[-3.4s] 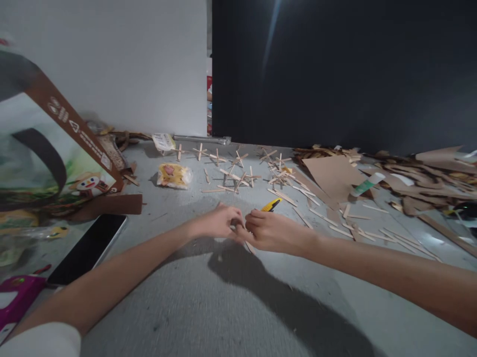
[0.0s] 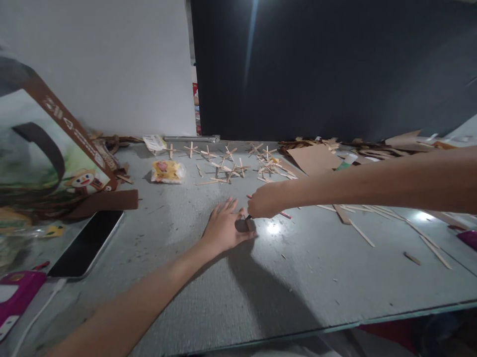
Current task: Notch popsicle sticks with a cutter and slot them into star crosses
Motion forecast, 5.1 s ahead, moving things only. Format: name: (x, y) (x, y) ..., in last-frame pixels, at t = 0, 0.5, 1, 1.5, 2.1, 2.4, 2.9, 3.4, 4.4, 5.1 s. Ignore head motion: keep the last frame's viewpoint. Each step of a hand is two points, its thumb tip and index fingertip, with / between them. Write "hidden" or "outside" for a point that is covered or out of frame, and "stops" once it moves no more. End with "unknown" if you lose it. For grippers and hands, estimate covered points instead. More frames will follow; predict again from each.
yellow and black utility knife: (252, 215) (252, 214) (253, 215) (257, 202) (268, 220) (267, 221) (292, 230) (276, 212) (284, 209) (271, 216)
wooden popsicle stick: (247, 222) (247, 223) (247, 223) (244, 205) (254, 207) (252, 215) (256, 212) (252, 207) (261, 210) (248, 204)
left hand: (258, 236)/(246, 213) (258, 235)/(246, 213) (258, 234)/(245, 212) (241, 212)/(237, 205) (255, 216)/(260, 210) (254, 218)/(259, 214) (261, 216)/(261, 215) (257, 209)/(253, 213) (256, 218)/(256, 217) (252, 209)/(248, 211)
right hand: (259, 220)/(254, 216) (259, 223)/(251, 215) (254, 220)/(264, 220) (254, 206)/(257, 212) (268, 219)/(268, 220) (266, 221)/(267, 230) (264, 217)/(278, 229) (265, 207)/(271, 221) (268, 206)/(270, 214) (265, 215)/(263, 219)

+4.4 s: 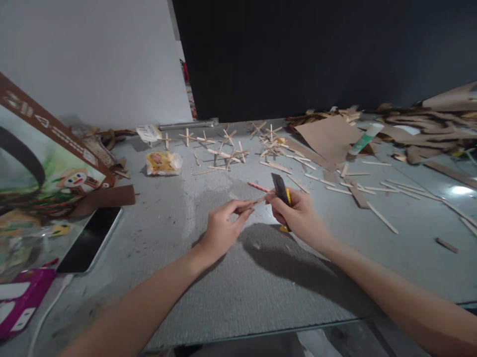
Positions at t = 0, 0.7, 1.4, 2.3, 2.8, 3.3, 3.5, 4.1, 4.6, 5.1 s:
yellow and black utility knife: (284, 198) (270, 205) (264, 206) (264, 211) (282, 219) (272, 206) (274, 199) (266, 192) (261, 203) (263, 207)
wooden popsicle stick: (258, 200) (243, 194) (245, 195) (247, 200) (249, 198) (246, 195) (247, 202) (246, 201) (244, 190) (245, 189)
left hand: (252, 209)/(253, 207) (247, 200)/(244, 201) (246, 202)/(245, 202) (245, 208)/(249, 210) (250, 204)/(249, 207) (249, 201)/(245, 200) (253, 203)/(246, 204) (251, 203)/(248, 211) (247, 199)/(243, 206) (244, 196)/(243, 209)
right hand: (265, 196)/(269, 204) (262, 205)/(261, 209) (262, 208)/(260, 210) (262, 213)/(259, 216) (257, 204)/(262, 216) (260, 203)/(264, 215) (261, 200)/(260, 193) (264, 196)/(258, 195) (260, 206)/(252, 200) (259, 207)/(251, 201)

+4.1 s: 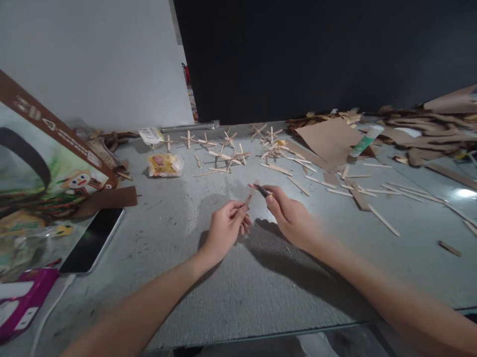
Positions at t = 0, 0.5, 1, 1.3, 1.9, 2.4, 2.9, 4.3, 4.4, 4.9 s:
yellow and black utility knife: (266, 193) (262, 205) (264, 209) (264, 211) (265, 212) (267, 213) (271, 200) (265, 212) (269, 207) (261, 216)
wooden popsicle stick: (247, 202) (245, 192) (245, 191) (241, 204) (247, 195) (247, 195) (245, 212) (250, 225) stops
left hand: (251, 204)/(249, 213) (247, 201)/(244, 207) (244, 197)/(244, 210) (247, 200)/(241, 216) (249, 204)/(242, 221) (248, 207)/(244, 222) (248, 206)/(241, 222) (244, 208)/(244, 208) (245, 210)/(245, 210) (246, 213)/(245, 214)
right hand: (265, 198)/(259, 196) (260, 207)/(252, 201) (259, 208)/(251, 202) (258, 210)/(250, 204) (260, 212)/(251, 206) (260, 211)/(251, 206) (268, 201)/(259, 196) (259, 212)/(262, 218) (262, 210)/(262, 213) (274, 216)/(265, 219)

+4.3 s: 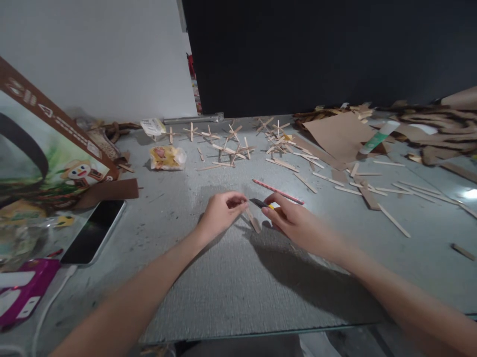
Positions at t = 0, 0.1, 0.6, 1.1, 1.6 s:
right hand: (263, 208)/(267, 215) (267, 207)/(267, 210) (279, 213)/(269, 215) stops

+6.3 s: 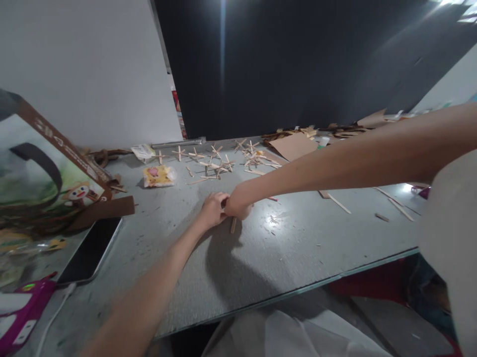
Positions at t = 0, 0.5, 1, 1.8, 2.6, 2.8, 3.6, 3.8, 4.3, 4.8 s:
yellow and black utility knife: hidden hidden (233, 209) (254, 198) (256, 195) (266, 199) (271, 224) (270, 226) (271, 228) (258, 198)
wooden popsicle stick: (233, 225) (229, 222) (229, 222) (243, 207) (250, 180) (254, 183) (253, 177) (251, 178) (251, 177) (247, 200)
left hand: (228, 211)/(231, 205) (223, 200)/(226, 197) (218, 193)/(222, 195) (229, 217)/(230, 222) (241, 203)/(244, 208) (244, 204)/(246, 210) (247, 202)/(245, 203) (246, 202)/(242, 203) (246, 204)/(242, 202) (242, 214)/(238, 210)

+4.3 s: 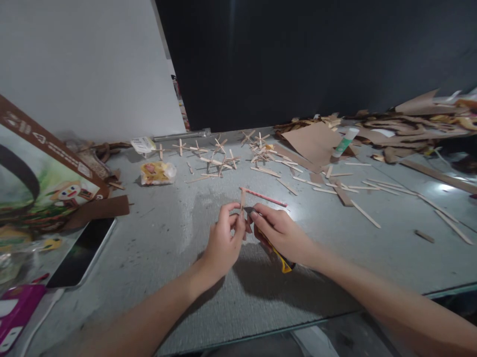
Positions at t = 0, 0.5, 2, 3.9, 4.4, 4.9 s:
yellow and black utility knife: (274, 248) (262, 203) (252, 215) (250, 217) (252, 216) (254, 216)
wooden popsicle stick: (242, 201) (242, 219) (235, 224) (232, 233) stops
left hand: (245, 215)/(242, 210) (243, 221)/(239, 216) (247, 235)/(246, 212) (248, 236)/(246, 216) stops
right hand: (250, 215)/(258, 229) (253, 205)/(256, 207) (253, 217)/(260, 216) (253, 221)/(258, 226) unknown

